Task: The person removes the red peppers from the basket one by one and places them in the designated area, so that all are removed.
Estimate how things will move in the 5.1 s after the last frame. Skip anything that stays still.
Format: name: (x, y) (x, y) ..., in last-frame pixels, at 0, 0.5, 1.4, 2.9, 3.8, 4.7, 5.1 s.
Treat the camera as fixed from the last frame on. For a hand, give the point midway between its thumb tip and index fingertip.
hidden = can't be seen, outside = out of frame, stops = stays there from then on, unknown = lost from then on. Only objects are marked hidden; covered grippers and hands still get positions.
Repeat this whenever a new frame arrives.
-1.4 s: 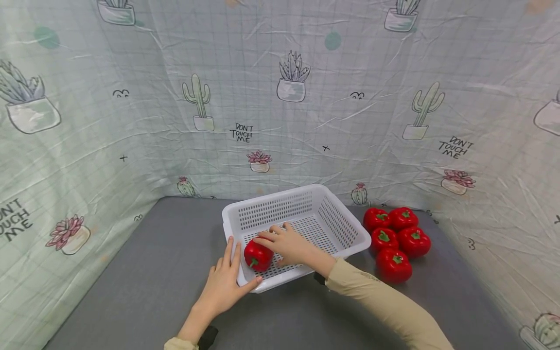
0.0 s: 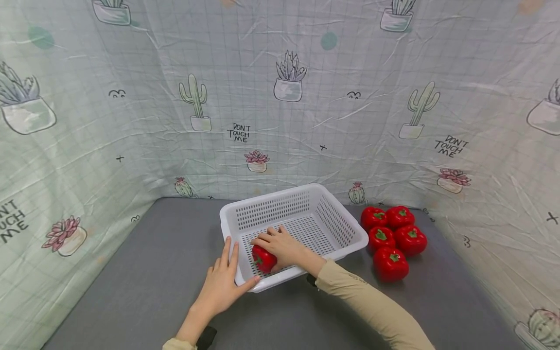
red bell pepper: (263, 257) (271, 249) (284, 243) (348, 251) (393, 257) (431, 257) (429, 260)
right hand: (258, 260) (267, 251) (280, 246) (344, 254) (392, 258) (433, 255) (433, 259)

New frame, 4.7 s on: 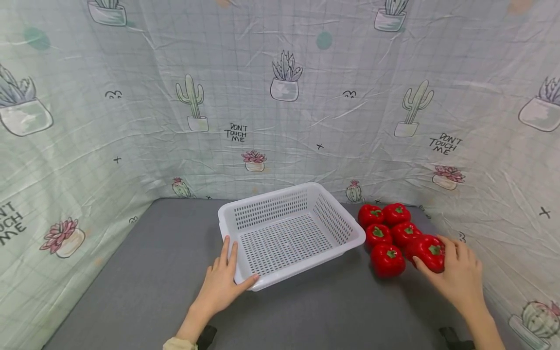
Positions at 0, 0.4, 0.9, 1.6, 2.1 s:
red bell pepper: (426, 253) (425, 256) (420, 257) stops
right hand: (428, 251) (429, 255) (421, 256) (419, 262) (418, 264)

